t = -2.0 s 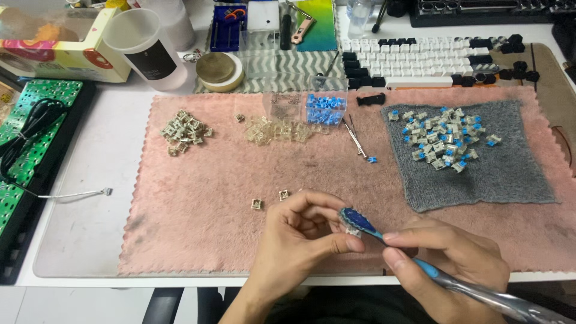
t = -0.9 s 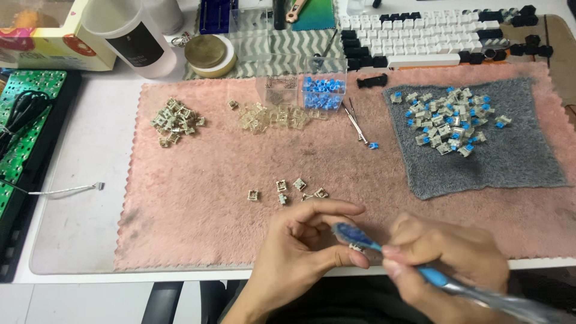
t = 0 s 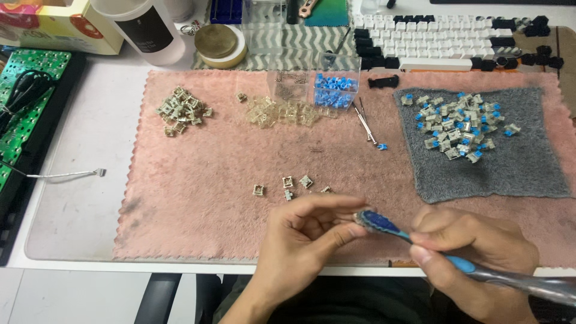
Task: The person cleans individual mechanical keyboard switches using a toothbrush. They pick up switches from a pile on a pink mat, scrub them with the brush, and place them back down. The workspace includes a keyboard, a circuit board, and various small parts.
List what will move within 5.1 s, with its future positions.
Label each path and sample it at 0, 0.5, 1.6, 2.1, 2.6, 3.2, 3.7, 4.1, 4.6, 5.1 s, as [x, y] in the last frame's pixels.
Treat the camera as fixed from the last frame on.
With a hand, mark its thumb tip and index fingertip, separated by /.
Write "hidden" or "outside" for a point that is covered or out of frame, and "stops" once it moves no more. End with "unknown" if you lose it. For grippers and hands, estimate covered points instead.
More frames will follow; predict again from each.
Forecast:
blue and gray toothbrush: [473, 270] [469, 272] [471, 268] [461, 275] [487, 272] [483, 267] [489, 247] [486, 249] [478, 252] [455, 270]
beige switch housing: [359, 220] [360, 212] [363, 198] [369, 198] [371, 204] [378, 201] [374, 196] [371, 192] stops
beige switch housing: [326, 190] [326, 190] [326, 190] [326, 190] [326, 190] [326, 190] [327, 190] [328, 189] [330, 189] [366, 211]
left hand: [363, 234]/[361, 202] [365, 222]/[364, 191] [368, 210]/[370, 189] [373, 212]/[376, 186] [377, 216]/[378, 192] [384, 215]/[387, 188] [349, 200]/[357, 186] [375, 198]/[376, 186] [336, 197]/[329, 184] [373, 222]/[382, 196]
right hand: [413, 253]/[415, 250] [406, 245]/[410, 243] [407, 232]/[409, 232] [408, 232]/[411, 237] [423, 240]/[429, 241] [417, 230]/[424, 230] [436, 212]/[442, 206] [434, 212]/[439, 208] [425, 215]/[429, 210] [400, 242]/[408, 231]

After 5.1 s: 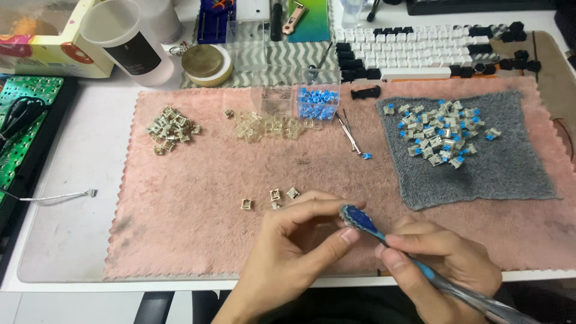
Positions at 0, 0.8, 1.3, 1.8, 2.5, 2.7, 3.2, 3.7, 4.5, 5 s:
blue and gray toothbrush: [436, 279] [453, 280] [456, 267] [454, 276] [465, 272] [468, 268] [465, 259] [454, 270] [461, 277] [454, 276]
beige switch housing: [348, 222] [354, 235] [351, 224] [352, 228] [352, 216] [350, 210] [355, 205] [356, 211] [363, 226] [346, 219]
left hand: [354, 234]/[362, 207] [358, 246]/[356, 230] [358, 231]/[360, 223] [360, 238]/[361, 231] [352, 226]/[356, 211] [347, 219]/[356, 199] [353, 216]/[359, 192] [362, 225]/[367, 202] [370, 243]/[371, 219] [354, 233]/[354, 214]
right hand: [383, 252]/[390, 241] [386, 251]/[388, 241] [386, 243]/[385, 242] [380, 247]/[383, 252] [397, 246]/[399, 241] [410, 244]/[411, 241] [404, 232]/[405, 231] [393, 237]/[396, 228] [402, 253]/[407, 248] [392, 253]/[400, 248]

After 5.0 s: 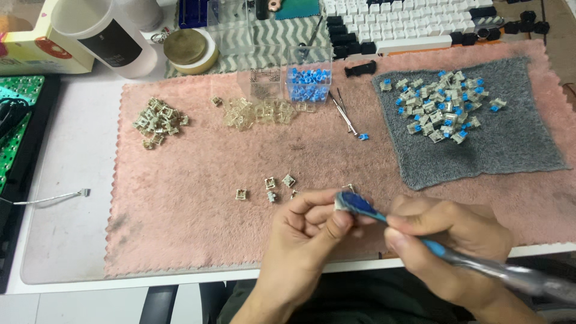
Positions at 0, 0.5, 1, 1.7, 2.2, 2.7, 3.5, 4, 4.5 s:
blue and gray toothbrush: [453, 257] [436, 279] [471, 234] [447, 250] [450, 257] [439, 270] [432, 276] [433, 276] [431, 281]
beige switch housing: [341, 204] [335, 212] [335, 196] stops
beige switch housing: [295, 193] [295, 193] [295, 193] [295, 193] [322, 203] [367, 223] [353, 221] [341, 222] [340, 225]
left hand: [349, 219]/[349, 198] [340, 224]/[349, 203] [339, 204]/[336, 191] [299, 211]/[293, 180] [325, 216]/[321, 198] [355, 232]/[361, 219] [350, 232]/[348, 212] [341, 235]/[338, 205] [355, 239]/[358, 217]
right hand: [389, 237]/[396, 232] [384, 256]/[391, 251] [416, 199]/[422, 192] [395, 211]/[399, 210] [398, 229]/[402, 203] [395, 248]/[391, 218] [385, 244]/[382, 218] [379, 251]/[370, 226] [374, 254]/[362, 239]

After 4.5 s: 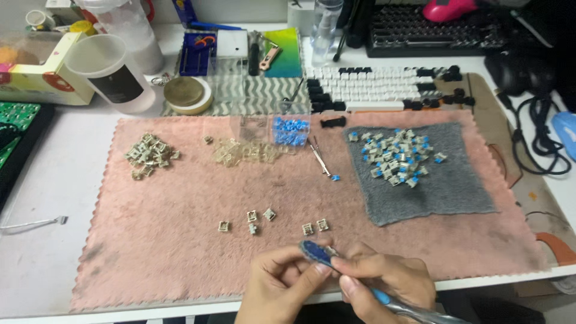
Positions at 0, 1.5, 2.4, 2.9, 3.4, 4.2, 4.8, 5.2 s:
blue and gray toothbrush: [389, 302] [426, 302] [405, 294] [425, 268] [427, 253] [424, 253] [421, 298] [409, 303]
beige switch housing: [315, 258] [331, 250] [326, 248] [286, 228] [299, 233] stops
beige switch housing: [269, 214] [269, 214] [269, 214] hidden hidden [272, 213] [337, 237] [345, 244]
left hand: [328, 269]/[331, 250] [342, 266]/[334, 247] [336, 267]/[313, 249] [297, 241]/[283, 224] [309, 247]/[298, 231] [274, 221]/[278, 198] [326, 248]/[332, 231] [338, 251]/[341, 239]
right hand: [344, 280]/[333, 266] [377, 280]/[368, 263] [365, 279]/[361, 263] [376, 243]/[374, 232] [381, 225]/[374, 215] [381, 226]/[375, 216] [382, 270]/[375, 237] [370, 270]/[359, 242]

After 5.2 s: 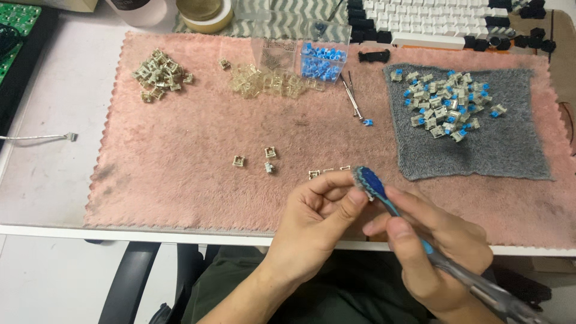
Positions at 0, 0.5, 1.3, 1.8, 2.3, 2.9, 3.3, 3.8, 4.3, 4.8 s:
blue and gray toothbrush: [438, 258] [442, 256] [436, 254] [442, 254] [446, 254] [443, 252] [447, 253] [452, 252] [453, 240] [469, 213]
beige switch housing: [367, 193] [367, 191] [350, 177] [353, 180] [347, 175] [350, 173] [350, 173] [349, 173] [347, 172] hidden
left hand: [361, 196]/[366, 184] [363, 195]/[368, 181] [344, 179]/[354, 164] [352, 190]/[362, 173] [337, 184]/[342, 163] [349, 185]/[351, 161] [348, 186]/[348, 163] [345, 188]/[343, 153] [343, 184]/[337, 164] [354, 152]/[361, 155]
right hand: [396, 219]/[388, 189] [397, 212]/[390, 183] [389, 212]/[379, 183] [389, 214]/[379, 182] [393, 212]/[381, 183] [392, 211]/[383, 184] [395, 208]/[384, 182] [397, 210]/[388, 183] [401, 198]/[392, 172] [423, 168]/[421, 146]

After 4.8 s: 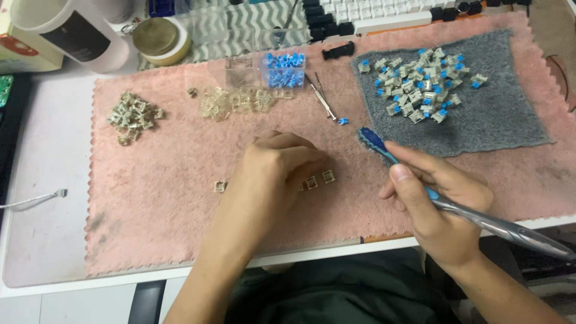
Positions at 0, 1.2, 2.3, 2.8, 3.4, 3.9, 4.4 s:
blue and gray toothbrush: [452, 206] [432, 218] [432, 253] [434, 251] [431, 254] [437, 247] [441, 244]
beige switch housing: hidden [243, 173] [344, 207] [341, 203] [326, 192] [333, 203] [341, 214]
left hand: [324, 163]/[332, 165] [242, 176]/[242, 170] [337, 212]/[342, 201] [330, 207]/[338, 194] [323, 212]/[318, 184] [328, 218]/[331, 208] [329, 224]/[340, 213]
right hand: [398, 166]/[392, 142] [385, 179]/[378, 158] [375, 228]/[360, 195] [379, 224]/[365, 196] [374, 219]/[360, 195] [369, 231]/[352, 206] [372, 234]/[351, 218]

